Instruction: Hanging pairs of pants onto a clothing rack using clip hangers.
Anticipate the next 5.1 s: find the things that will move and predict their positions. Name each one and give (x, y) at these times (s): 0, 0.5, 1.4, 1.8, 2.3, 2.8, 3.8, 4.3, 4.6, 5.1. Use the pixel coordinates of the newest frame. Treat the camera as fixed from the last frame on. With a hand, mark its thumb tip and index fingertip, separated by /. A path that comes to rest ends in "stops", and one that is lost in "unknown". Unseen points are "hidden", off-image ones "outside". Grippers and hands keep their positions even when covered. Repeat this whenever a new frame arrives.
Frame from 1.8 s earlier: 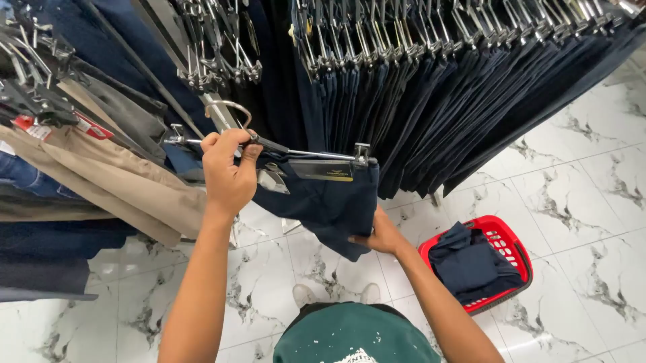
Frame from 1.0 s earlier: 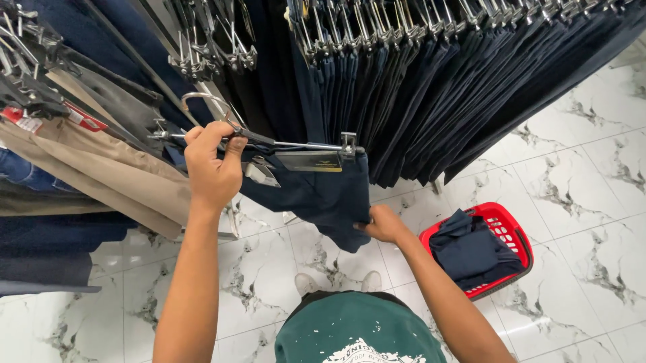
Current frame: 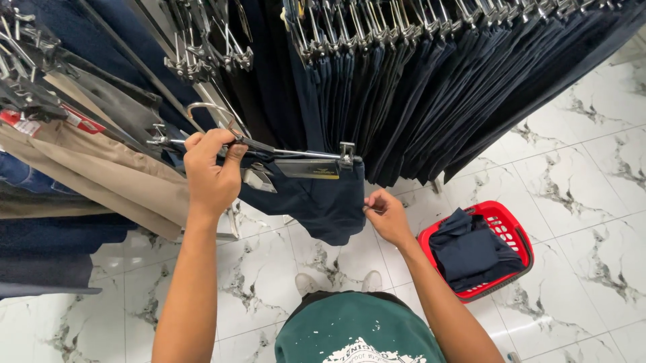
navy pants on a clip hanger: (308, 192) (310, 193) (309, 193) (320, 204) (375, 204) (380, 198) (382, 198) (375, 198) (369, 196) (372, 201)
left hand: (238, 138)/(243, 147) (249, 137)/(252, 142) (258, 144)/(258, 148) (302, 162)/(298, 161) (309, 211)/(315, 204) (327, 211)/(323, 210) (333, 232)/(327, 237) (335, 219)/(331, 221) (327, 220)/(325, 224) (336, 233)/(330, 237)
right hand: (365, 209)/(371, 205) (348, 230)/(344, 221) (359, 217)/(359, 219) (395, 191)/(404, 201) (411, 162)/(408, 169) (449, 152)/(440, 168) (463, 137)/(450, 156) (452, 144)/(439, 161) (445, 143)/(433, 157) (449, 139)/(440, 154)

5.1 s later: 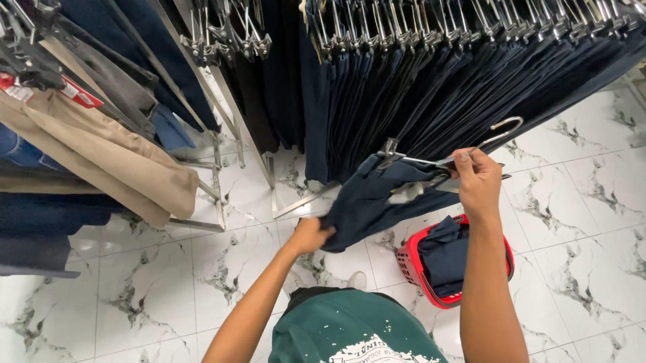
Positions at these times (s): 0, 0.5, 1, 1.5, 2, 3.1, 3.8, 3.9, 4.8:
navy pants on a clip hanger: (376, 202) (377, 188) (368, 202) (387, 211) (393, 207) (366, 199) (367, 201) (378, 205) (366, 216)
left hand: (334, 231)/(326, 235) (339, 232)/(333, 238) (337, 212)/(334, 194) (319, 234)/(320, 220) (313, 240)/(312, 226) (307, 241)/(310, 233) (293, 234)/(299, 257) (288, 234)/(295, 259) (293, 234)/(303, 248)
right hand: (461, 147)/(450, 161) (455, 151)/(445, 163) (393, 185)/(388, 164) (405, 181)/(400, 163) (434, 176)/(432, 158) (421, 180)/(419, 162) (421, 184)/(419, 166) (431, 178)/(430, 161) (394, 185)/(389, 167)

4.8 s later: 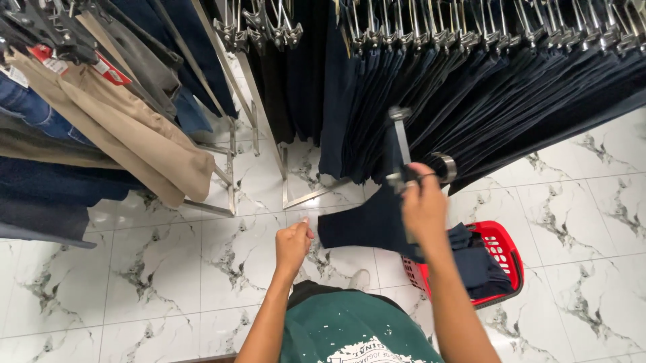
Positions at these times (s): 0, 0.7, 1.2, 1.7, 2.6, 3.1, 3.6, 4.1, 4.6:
navy pants on a clip hanger: (382, 214) (367, 212) (308, 198) (306, 193) (263, 219) (302, 190) (304, 138) (330, 50) outside
left hand: (306, 224)/(314, 239) (348, 215)/(343, 198) (286, 177)/(277, 165) (294, 177)/(291, 161) (238, 182)/(230, 170) (312, 159)/(315, 140) (325, 126)/(320, 104) (330, 90)/(327, 72) (336, 31)/(331, 24)
right hand: (414, 185)/(410, 166) (385, 189)/(384, 167) (386, 211)/(382, 188) (388, 214)/(385, 196) (383, 207)/(382, 190) (300, 236)/(310, 203) (312, 195)/(312, 184) (340, 89)/(341, 79) (333, 38)/(332, 28)

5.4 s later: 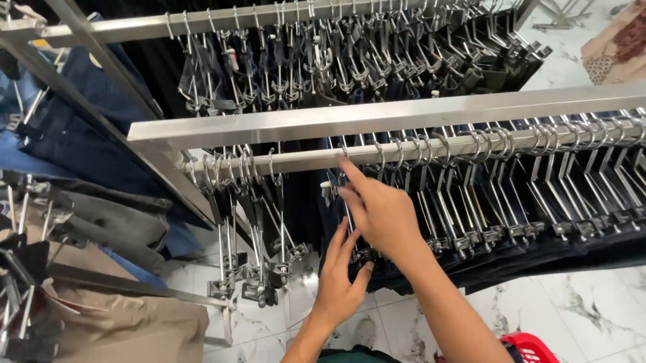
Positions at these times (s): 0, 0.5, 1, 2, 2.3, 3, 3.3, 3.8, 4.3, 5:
left hand: (369, 263)/(359, 227) (363, 262)/(362, 228) (391, 274)/(370, 246) (386, 280)/(366, 242) (393, 276)/(356, 232) (382, 270)/(341, 232) (366, 259)/(340, 232) (352, 272)/(350, 260) (353, 280)/(348, 262) outside
right hand: (343, 192)/(339, 156) (354, 166)/(359, 142) (382, 267)/(377, 237) (389, 264)/(376, 247) (385, 261)/(375, 247) (378, 253)/(376, 250) (370, 256)/(374, 234) (373, 279)/(392, 268) (378, 271)/(380, 281) outside

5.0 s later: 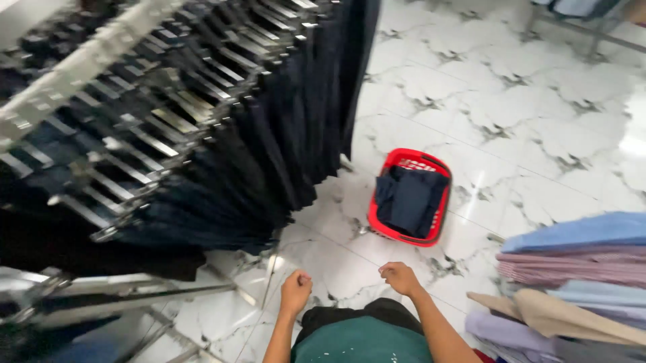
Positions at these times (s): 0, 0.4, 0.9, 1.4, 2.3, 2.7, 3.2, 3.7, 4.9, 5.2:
navy pants with tags: (413, 202) (413, 202) (413, 202) (413, 202) (464, 214) (461, 216) (464, 216) stops
left hand: (307, 284)/(310, 281) (345, 261)/(348, 264) (393, 240)/(395, 242) (409, 230)/(409, 231) (407, 229)/(414, 224) (418, 232)/(413, 217) (426, 232)/(424, 217) (424, 230)/(433, 227) (429, 244)/(438, 230) (426, 239)/(433, 230)
right hand: (383, 273)/(378, 274) (413, 260)/(409, 262) (424, 244)/(422, 243) (416, 233)/(424, 214) (455, 240)/(458, 228) (452, 237)/(456, 230) (444, 235)/(454, 230) (433, 238)/(452, 225) (429, 244)/(429, 242) (431, 245)/(434, 242)

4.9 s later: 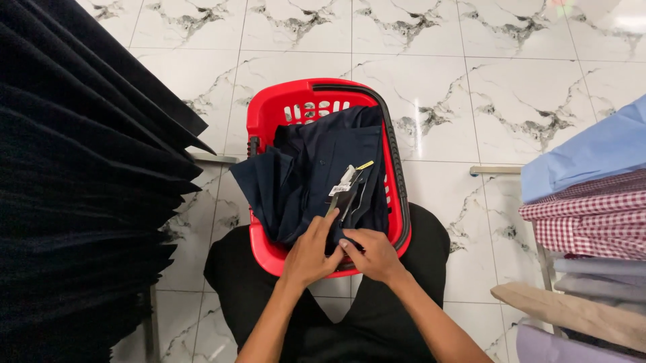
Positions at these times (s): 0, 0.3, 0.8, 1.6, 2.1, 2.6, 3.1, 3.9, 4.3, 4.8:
navy pants with tags: (346, 187) (345, 186) (343, 184) (347, 179) (344, 177) (344, 174) (343, 174) (342, 177) (339, 181) (334, 186)
left hand: (339, 245)/(338, 210) (331, 236)/(332, 212) (339, 242)/(336, 223) (330, 243)/(329, 225) (326, 206)/(332, 187) (340, 219)/(342, 188) (344, 215)/(346, 187) (323, 197)/(334, 167) (327, 190)/(338, 182) (330, 173)/(314, 164)
right hand: (342, 242)/(341, 235) (349, 239)/(349, 231) (351, 247)/(343, 220) (351, 220)/(333, 206) (346, 203)/(341, 184) (349, 207)/(341, 190) (352, 205)/(345, 189) (348, 205)/(344, 196) (343, 208)/(342, 189) (363, 178)/(366, 172)

